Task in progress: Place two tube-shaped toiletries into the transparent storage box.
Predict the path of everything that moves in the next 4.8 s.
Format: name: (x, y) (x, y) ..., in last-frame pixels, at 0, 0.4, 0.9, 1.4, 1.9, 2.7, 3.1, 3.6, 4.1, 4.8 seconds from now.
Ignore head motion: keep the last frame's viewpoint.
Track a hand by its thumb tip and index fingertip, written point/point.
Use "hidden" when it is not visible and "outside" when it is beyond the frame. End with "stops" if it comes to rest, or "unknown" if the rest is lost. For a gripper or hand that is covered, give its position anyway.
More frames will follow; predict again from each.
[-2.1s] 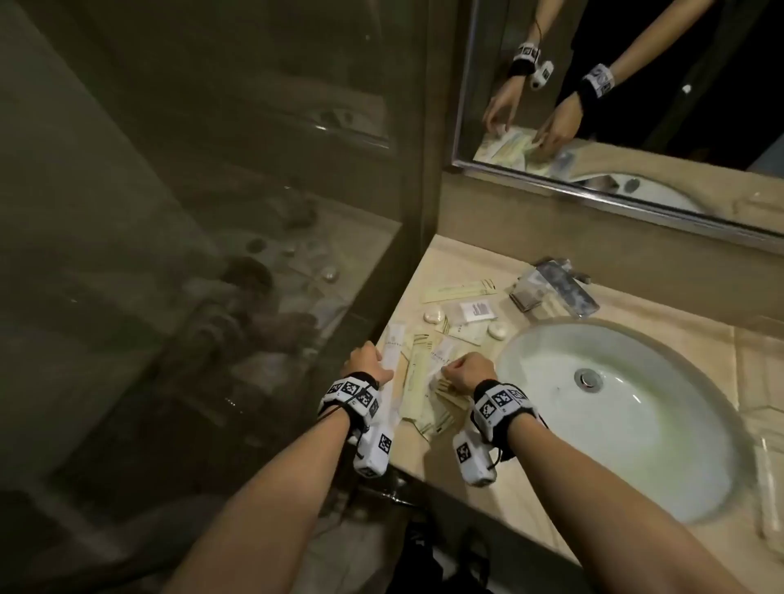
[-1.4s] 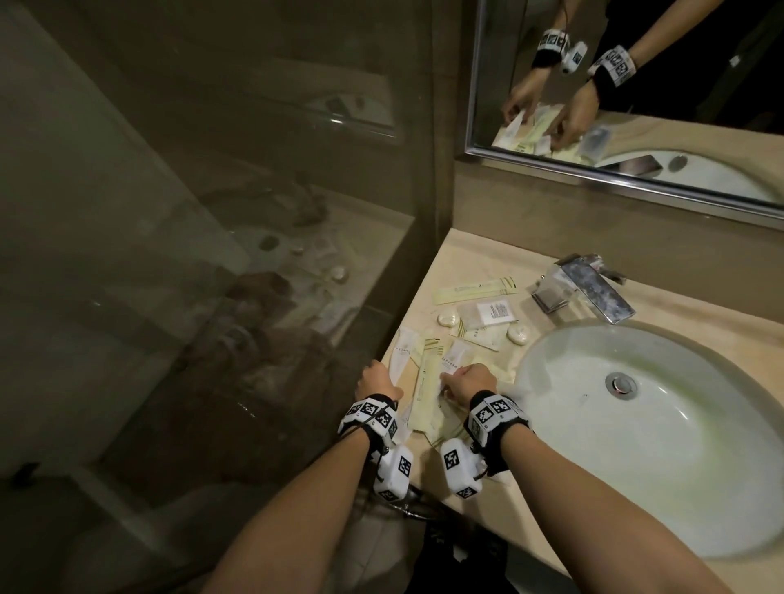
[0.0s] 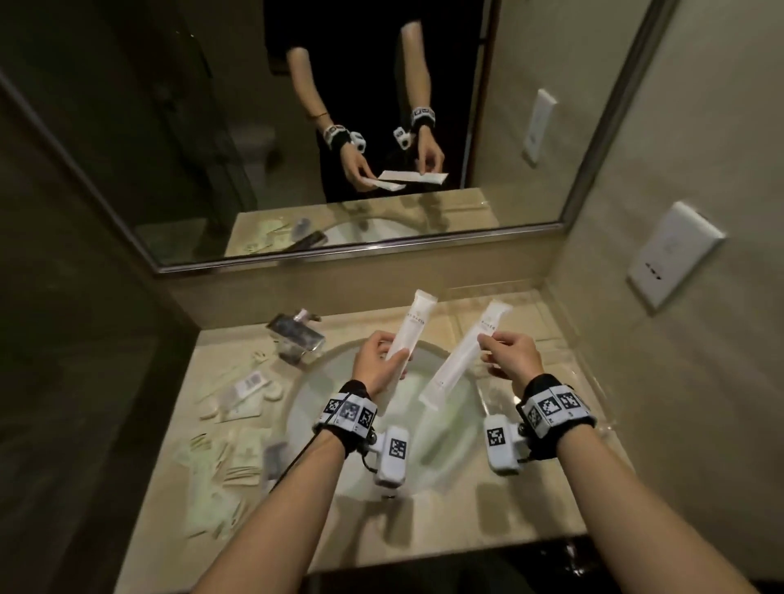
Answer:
long white tube-shaped packet: (404, 345) (485, 371) (497, 379) (506, 383) (541, 394) (545, 417) stops
long white tube-shaped packet: (464, 355) (543, 401) (547, 414) (542, 420) (556, 418) hidden hidden hidden hidden hidden
left hand: (406, 353)/(398, 343) (484, 384)/(477, 374) (493, 391)/(486, 383) (503, 394)/(497, 383) (539, 399)/(538, 389) (528, 431)/(526, 411) (527, 427)/(528, 415) (515, 419)/(525, 413) (517, 420)/(517, 406) (312, 431)/(310, 429)
right hand: (480, 338)/(483, 337) (558, 401)/(556, 409) (565, 413)/(576, 424) (558, 424)/(555, 420) (562, 368)/(568, 365) (575, 413)/(568, 399) (600, 417)/(574, 402) (595, 418)/(575, 404) (595, 420)/(577, 404) (353, 375)/(352, 371)

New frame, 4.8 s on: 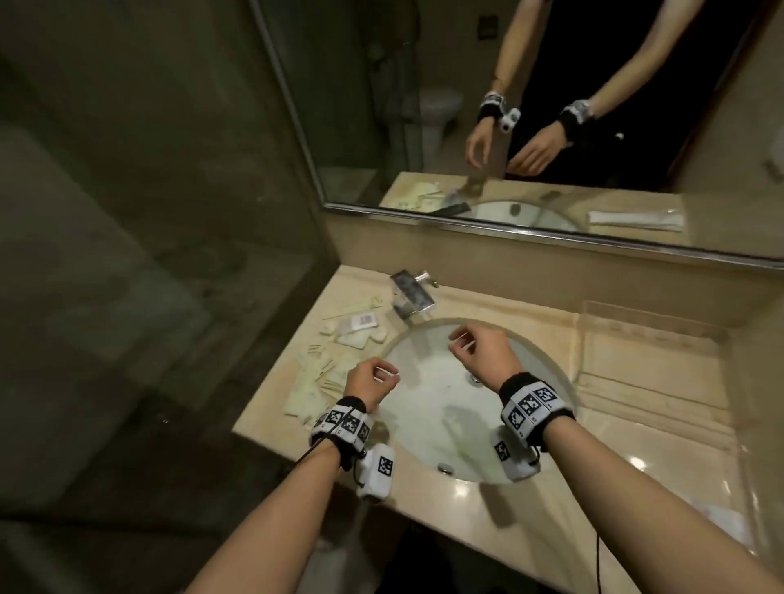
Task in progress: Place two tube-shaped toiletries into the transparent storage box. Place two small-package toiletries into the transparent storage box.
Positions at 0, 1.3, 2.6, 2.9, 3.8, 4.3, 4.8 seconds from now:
translucent packet with dark razor: hidden (363, 356) (386, 293) (450, 294) (658, 458) (662, 466) (671, 470)
small white packet with red item: (360, 322) (360, 322) (366, 292) (405, 279) (586, 405) (601, 419) (605, 423)
left hand: (398, 379)/(397, 376) (336, 339)/(341, 334) (350, 291)/(352, 290) (391, 279)/(394, 272) (583, 408)/(589, 411) (603, 420)/(600, 412) (606, 423)/(604, 417)
right hand: (451, 346)/(452, 342) (370, 347)/(383, 340) (389, 272)/(389, 280) (448, 281)/(449, 280) (661, 465)/(659, 444) (678, 475)/(676, 446) (647, 468)/(650, 448)

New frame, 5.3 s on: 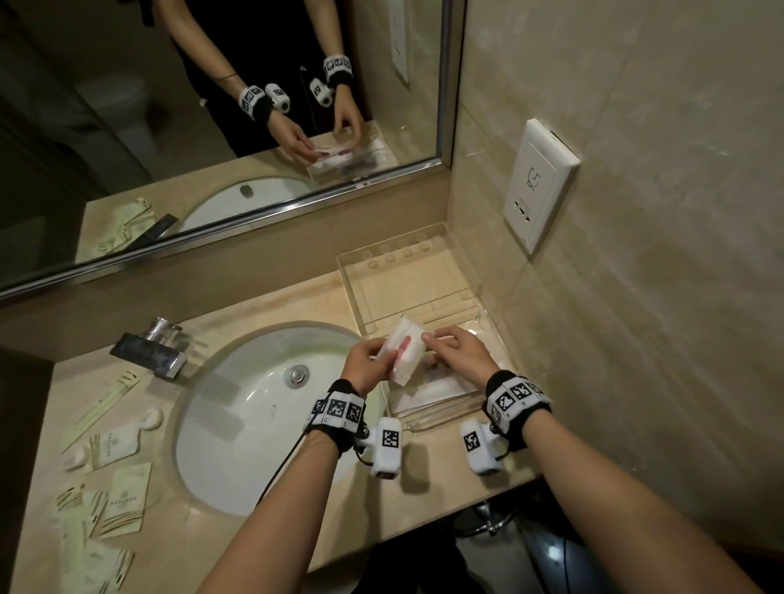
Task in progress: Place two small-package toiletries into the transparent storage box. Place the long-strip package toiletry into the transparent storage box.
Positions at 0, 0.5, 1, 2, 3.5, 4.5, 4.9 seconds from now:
small white packet with red item: (404, 350) (438, 350) (464, 346) (463, 358) (462, 360) (470, 350) (470, 350)
left hand: (398, 350)/(397, 345) (420, 332)/(415, 330) (447, 358)/(441, 357) (418, 400)/(413, 389) (438, 373)/(439, 355) (345, 364)/(347, 360) (180, 453)/(183, 449)
right hand: (425, 336)/(431, 336) (435, 338)/(436, 330) (477, 351)/(490, 339) (465, 357)/(469, 337) (466, 357)/(467, 340) (382, 348)/(381, 343) (226, 404)/(226, 400)

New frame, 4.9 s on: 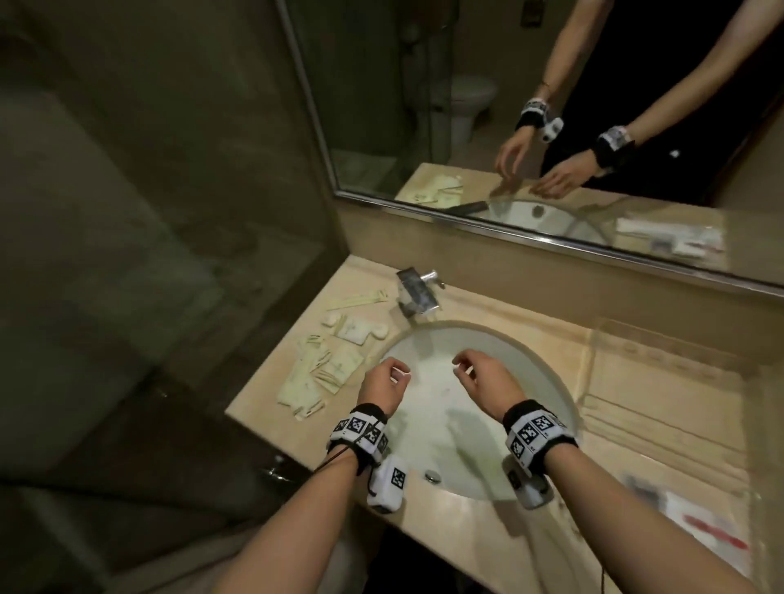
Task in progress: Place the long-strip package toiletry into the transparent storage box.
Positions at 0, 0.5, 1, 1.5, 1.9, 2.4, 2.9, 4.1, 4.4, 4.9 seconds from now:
long pale yellow strip packet: (300, 371) (300, 371) (300, 371) (288, 347) (292, 323) (354, 285) (489, 308) (555, 416) (556, 415) (617, 437)
long pale yellow strip packet: (356, 300) (356, 300) (356, 300) (353, 300) (350, 299) (391, 256) (538, 326) (641, 461) (635, 461) (651, 468)
left hand: (407, 375)/(409, 374) (309, 381)/(312, 376) (302, 376)/(289, 361) (293, 352)/(280, 342) (293, 327)/(283, 322) (347, 287)/(359, 283) (504, 327)/(499, 310) (558, 420)/(558, 426) (553, 419)/(561, 422) (615, 441)/(609, 431)
right hand: (458, 369)/(457, 366) (349, 357)/(355, 349) (335, 340)/(348, 328) (363, 306)/(358, 293) (362, 298)/(362, 291) (394, 269)/(400, 263) (548, 339)/(561, 317) (687, 479)/(703, 494) (681, 483)/(705, 499) (646, 424)/(644, 424)

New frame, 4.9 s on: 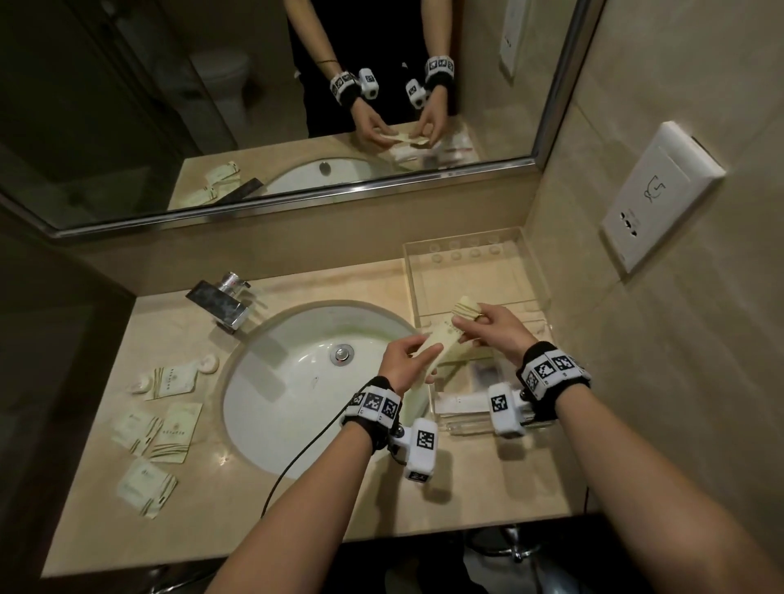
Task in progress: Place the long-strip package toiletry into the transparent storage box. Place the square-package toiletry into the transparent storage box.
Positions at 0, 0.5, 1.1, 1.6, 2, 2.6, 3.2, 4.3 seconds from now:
long pale yellow strip packet: (439, 343) (481, 342) (473, 347) (474, 347) (464, 350) stops
pale yellow square packet: (175, 432) (175, 432) (175, 432) (175, 432) (175, 432) (175, 432) (171, 430) (201, 386)
pale yellow square packet: (146, 487) (146, 487) (146, 487) (146, 487) (146, 487) (146, 487) (142, 484) (168, 434)
left hand: (439, 347)/(435, 339) (441, 363)/(451, 358) (435, 380)/(448, 357) (429, 381)/(445, 353) (432, 364)/(435, 351) (235, 412)/(242, 411) (140, 494)/(115, 483) (149, 440)/(142, 429)
right hand: (454, 319)/(456, 318) (505, 340)/(522, 340) (506, 348)/(520, 349) (495, 363)/(520, 351) (493, 345)/(505, 338) (286, 356)/(288, 351) (165, 433)/(178, 408) (191, 386)/(208, 368)

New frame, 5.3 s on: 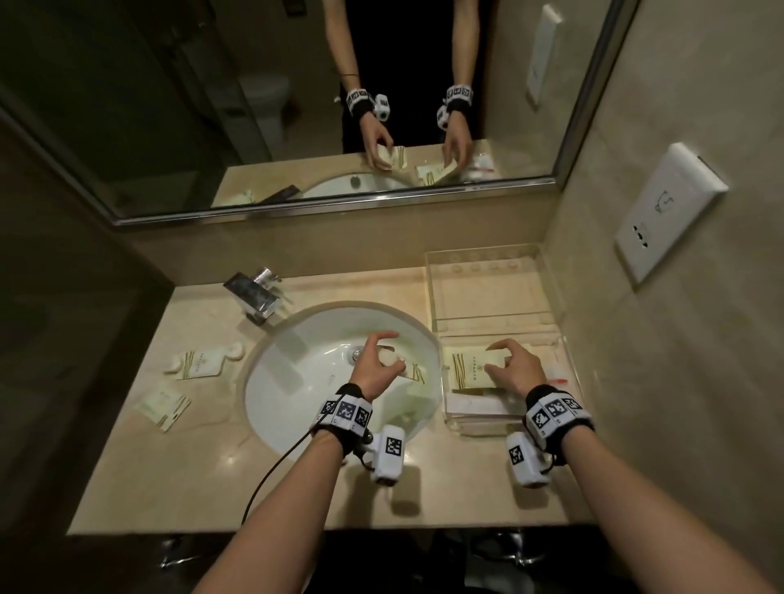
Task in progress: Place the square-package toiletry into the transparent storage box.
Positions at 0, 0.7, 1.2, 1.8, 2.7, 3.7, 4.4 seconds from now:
pale yellow square packet: (403, 366) (399, 357) (444, 350) (482, 371) (486, 374) (484, 372) (458, 375)
left hand: (401, 367)/(398, 338) (398, 361)/(385, 334) (441, 344)/(435, 329) (464, 372)/(468, 356) (462, 386)/(470, 361) (471, 383)/(484, 366) (279, 375)/(284, 374)
right hand: (487, 369)/(489, 353) (481, 369)/(487, 363) (456, 330)/(460, 321) (493, 370)/(498, 366) (496, 370)/(499, 357) (516, 373)/(528, 366) (323, 337)/(316, 333)

